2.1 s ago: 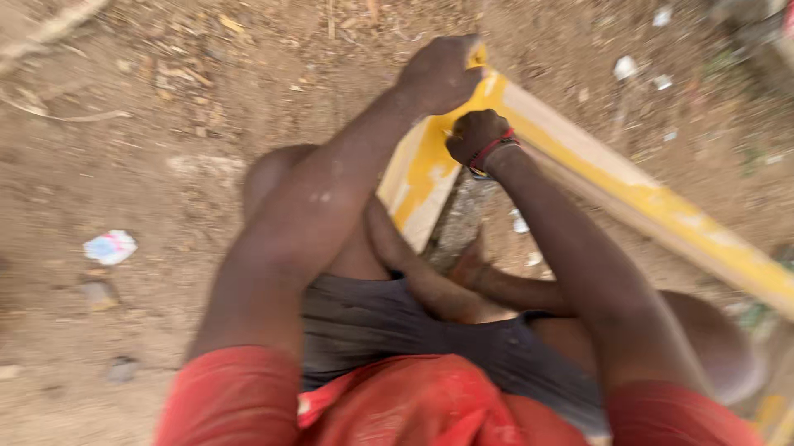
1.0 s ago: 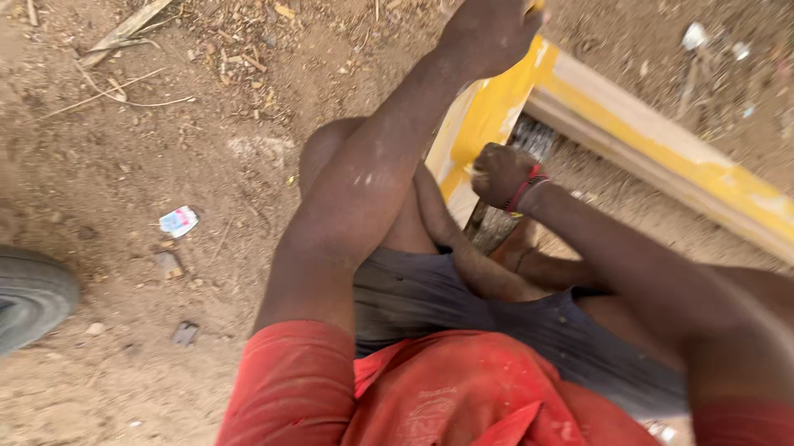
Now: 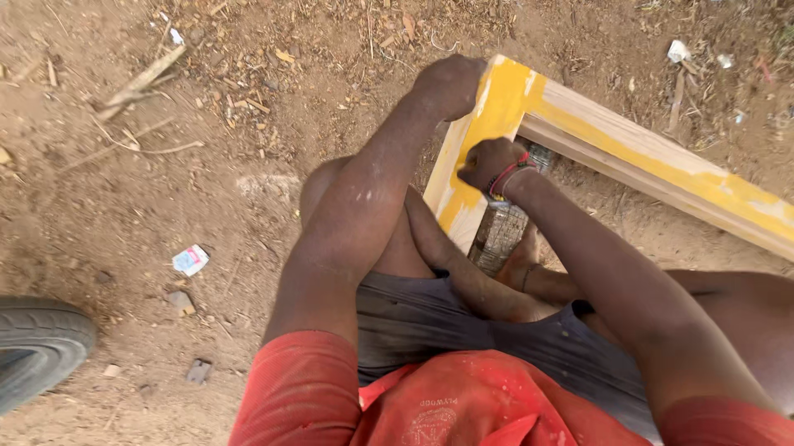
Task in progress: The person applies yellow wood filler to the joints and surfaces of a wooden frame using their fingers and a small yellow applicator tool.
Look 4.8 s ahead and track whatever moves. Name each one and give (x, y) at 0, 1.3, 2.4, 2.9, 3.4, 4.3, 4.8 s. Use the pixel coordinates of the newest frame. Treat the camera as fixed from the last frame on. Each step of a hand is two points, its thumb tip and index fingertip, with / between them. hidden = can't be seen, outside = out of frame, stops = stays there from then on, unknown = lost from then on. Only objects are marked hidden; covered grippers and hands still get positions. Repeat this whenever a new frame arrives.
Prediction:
small flat putty scraper with yellow tip: (463, 167) (552, 143) (555, 134) (562, 132) (563, 124) (555, 109) (562, 116)
left hand: (467, 89)/(478, 76) (413, 110)/(426, 94) (432, 88)/(437, 83) (432, 71)/(436, 66) (429, 58)/(425, 58) (526, 208)/(518, 198) (511, 202)/(500, 190)
right hand: (463, 173)/(476, 168) (553, 150)/(553, 137) (544, 156)/(536, 131) (556, 150)/(552, 121) (559, 141)/(555, 112) (552, 128)/(549, 103) (555, 133)/(552, 110)

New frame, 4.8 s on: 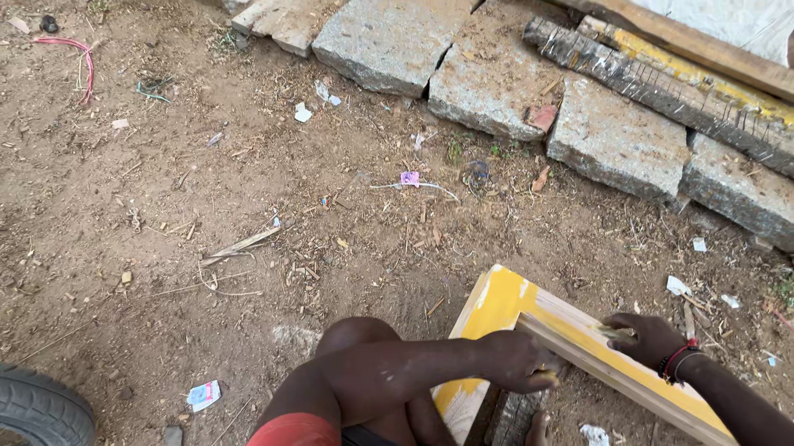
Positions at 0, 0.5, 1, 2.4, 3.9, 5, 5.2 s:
small flat putty scraper with yellow tip: (615, 331) (617, 317) (602, 312) (620, 300) (676, 277) (707, 306) (715, 315)
left hand: (552, 392)/(545, 381) (545, 288)/(534, 248) (506, 240)/(509, 240) (519, 294)/(504, 254) (432, 210)/(467, 203) (511, 269)/(476, 225) (504, 275)/(469, 241)
right hand: (610, 346)/(605, 324) (610, 326)/(609, 305) (602, 326)/(594, 303) (603, 310)/(599, 296) (695, 253)/(676, 251) (699, 304)/(705, 296) (714, 331)/(725, 327)

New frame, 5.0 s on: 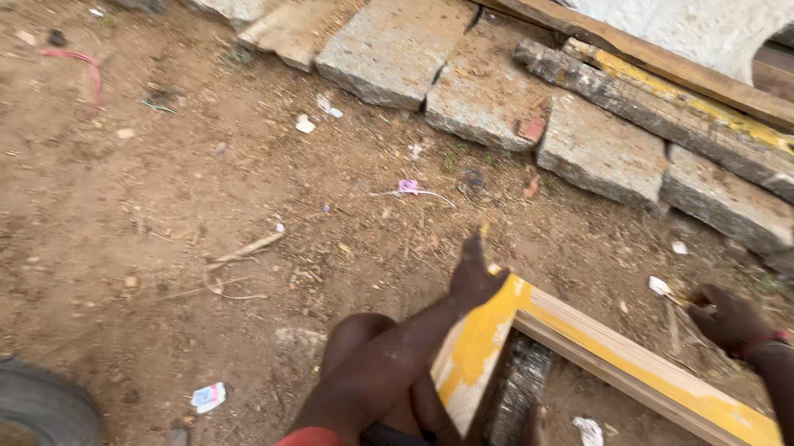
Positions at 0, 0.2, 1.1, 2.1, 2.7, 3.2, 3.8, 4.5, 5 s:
small flat putty scraper with yellow tip: (686, 304) (693, 312) (692, 361) (642, 333) (644, 339) (648, 353) (640, 344) (691, 354) (733, 363)
left hand: (506, 270)/(472, 227) (497, 276)/(464, 243) (492, 293)/(475, 250) (460, 360)/(436, 347) (479, 326)/(454, 321) (489, 284)/(480, 263) (487, 258)/(484, 262) (518, 266)/(515, 278) (511, 266)/(511, 275)
right hand: (679, 302)/(684, 294) (692, 327)/(701, 323) (675, 346)/(688, 346) (626, 330)/(638, 331) (635, 338)/(645, 339) (648, 357)/(652, 354) (641, 348)/(640, 340) (618, 353)/(617, 345) (746, 383)/(748, 371)

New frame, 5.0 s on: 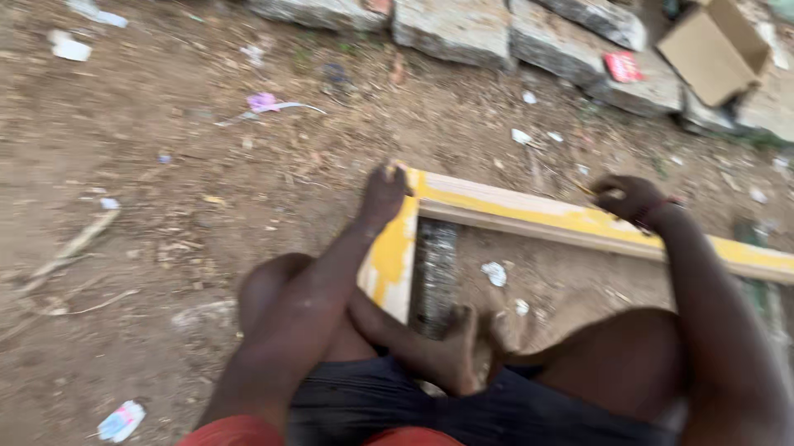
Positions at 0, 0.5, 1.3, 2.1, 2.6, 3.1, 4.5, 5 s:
small flat putty scraper with yellow tip: (586, 190) (501, 214) (425, 209) (447, 217) (444, 201) (451, 205) (508, 216) (519, 213)
left hand: (398, 166)/(400, 175) (407, 164)/(406, 176) (412, 206)/(401, 200) (417, 217)/(414, 202) (416, 203)/(411, 187) (402, 188)/(394, 172) (411, 221)/(399, 199) (447, 213)/(442, 209)
right hand: (596, 203)/(595, 192) (508, 217)/(508, 207) (426, 226)/(433, 211) (445, 218)/(451, 210) (453, 212)/(447, 200) (463, 211)/(459, 205) (516, 226)/(509, 215) (520, 224)/(515, 209)

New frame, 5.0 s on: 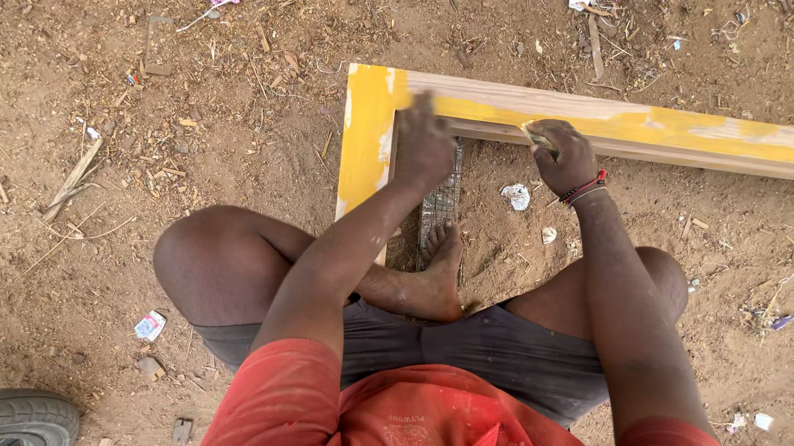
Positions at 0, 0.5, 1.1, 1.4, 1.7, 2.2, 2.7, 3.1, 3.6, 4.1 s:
small flat putty scraper with yellow tip: (535, 135) (530, 131) (499, 132) (496, 133) (498, 130) (485, 128) (470, 141) (492, 143) (512, 206) (562, 294)
left hand: (446, 135)/(445, 130) (401, 126)/(389, 119) (429, 166)/(421, 138) (392, 136)/(386, 127) (409, 150)/(401, 141) (412, 148)/(407, 129) (398, 137)/(384, 122) (400, 134)/(399, 118) (423, 257)/(430, 238) (412, 349)/(468, 309)
right hand: (534, 149)/(531, 130) (529, 147)/(529, 127) (502, 148)/(500, 127) (499, 147)/(500, 127) (501, 142)/(500, 120) (486, 142)/(484, 120) (475, 157)/(474, 134) (499, 156)/(499, 131) (524, 231)/(516, 208) (578, 321)/(565, 291)

